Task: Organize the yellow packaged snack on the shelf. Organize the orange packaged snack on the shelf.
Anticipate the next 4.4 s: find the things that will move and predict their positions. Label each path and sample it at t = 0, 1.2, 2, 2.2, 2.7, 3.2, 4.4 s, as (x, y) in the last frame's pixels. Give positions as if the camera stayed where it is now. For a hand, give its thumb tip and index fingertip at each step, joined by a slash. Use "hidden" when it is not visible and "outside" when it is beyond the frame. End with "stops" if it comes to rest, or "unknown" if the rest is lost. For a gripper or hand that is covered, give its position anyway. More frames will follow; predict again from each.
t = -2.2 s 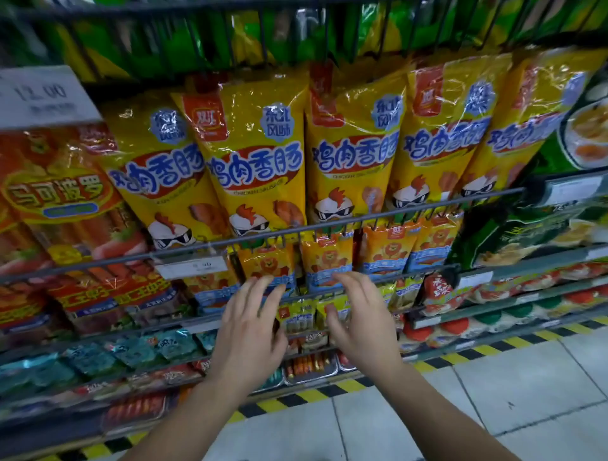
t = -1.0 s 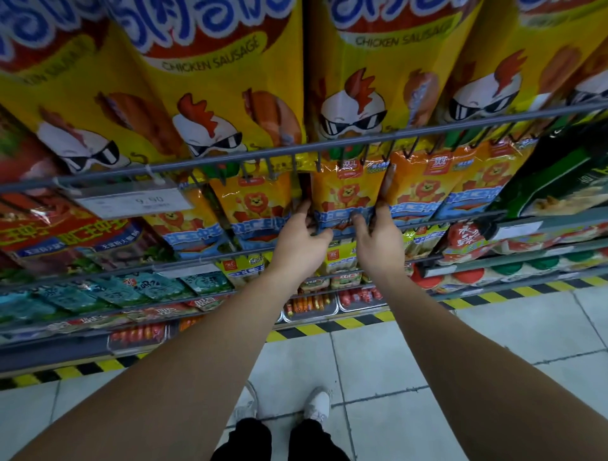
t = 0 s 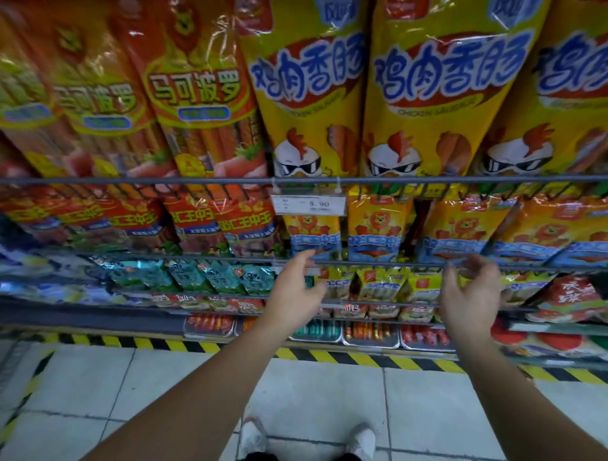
red-orange ham sausage pack: (140, 224) (140, 224) (148, 209) (140, 209) (163, 209) (170, 209) (170, 209)
red-orange ham sausage pack: (87, 221) (87, 221) (87, 221) (87, 221) (87, 221) (87, 221) (103, 211)
left hand: (324, 276)/(315, 247) (124, 242)/(118, 227) (124, 231)/(132, 230) (117, 231)/(126, 232) (130, 233)/(135, 239) (62, 232)/(58, 230) (72, 223)/(64, 231)
right hand: (451, 262)/(468, 254) (158, 242)/(181, 223) (143, 220)/(169, 195) (135, 213)/(156, 186) (150, 220)/(181, 201) (127, 241)/(136, 229) (78, 233)/(96, 196)

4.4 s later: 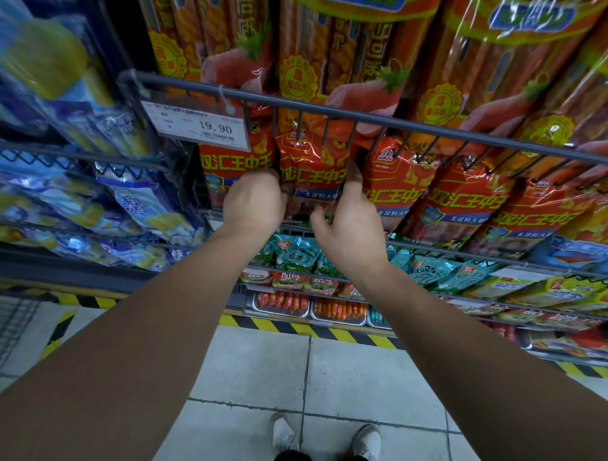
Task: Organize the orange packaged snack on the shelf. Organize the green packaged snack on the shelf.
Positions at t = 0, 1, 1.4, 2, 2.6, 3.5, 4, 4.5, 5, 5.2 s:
red-orange ham sausage pack: (313, 173) (304, 182) stops
left hand: (282, 184)/(274, 195) (298, 203)/(293, 140) (287, 220)/(282, 162) (275, 300)/(260, 277) (273, 264)/(269, 236) (272, 251)/(257, 231) (270, 250)/(251, 230) (280, 260)/(262, 239) (301, 262)/(285, 231) (303, 264)/(287, 229)
right hand: (321, 203)/(357, 156) (332, 225)/(327, 167) (369, 236)/(362, 194) (382, 306)/(373, 278) (307, 285)/(296, 260) (287, 272)/(285, 247) (289, 273)/(284, 249) (300, 275)/(292, 253) (317, 275)/(313, 251) (315, 273)/(313, 249)

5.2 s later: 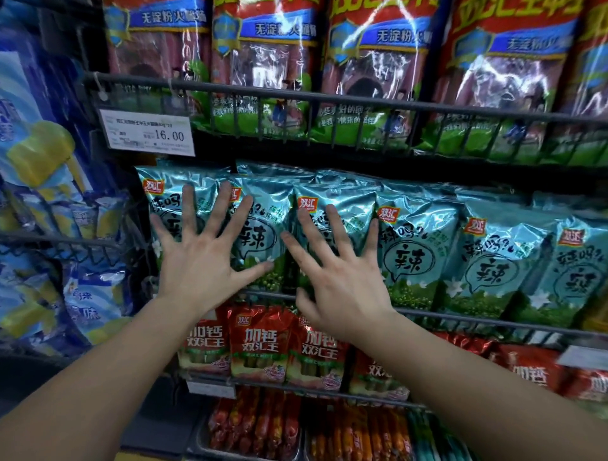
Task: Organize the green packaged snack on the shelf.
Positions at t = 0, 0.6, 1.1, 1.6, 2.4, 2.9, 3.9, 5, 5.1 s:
left hand: (274, 262)/(246, 194) (280, 277)/(245, 207) (367, 296)/(370, 228) (434, 295)/(444, 224) (450, 293)/(435, 213) (452, 298)/(435, 212) (469, 302)/(448, 233) (504, 306)/(517, 238) (506, 306)/(521, 237)
right hand: (297, 284)/(288, 226) (319, 296)/(304, 236) (420, 306)/(438, 247) (447, 301)/(482, 244) (447, 276)/(464, 211) (444, 286)/(464, 222) (501, 301)/(489, 246) (586, 288)/outside (586, 287)/outside

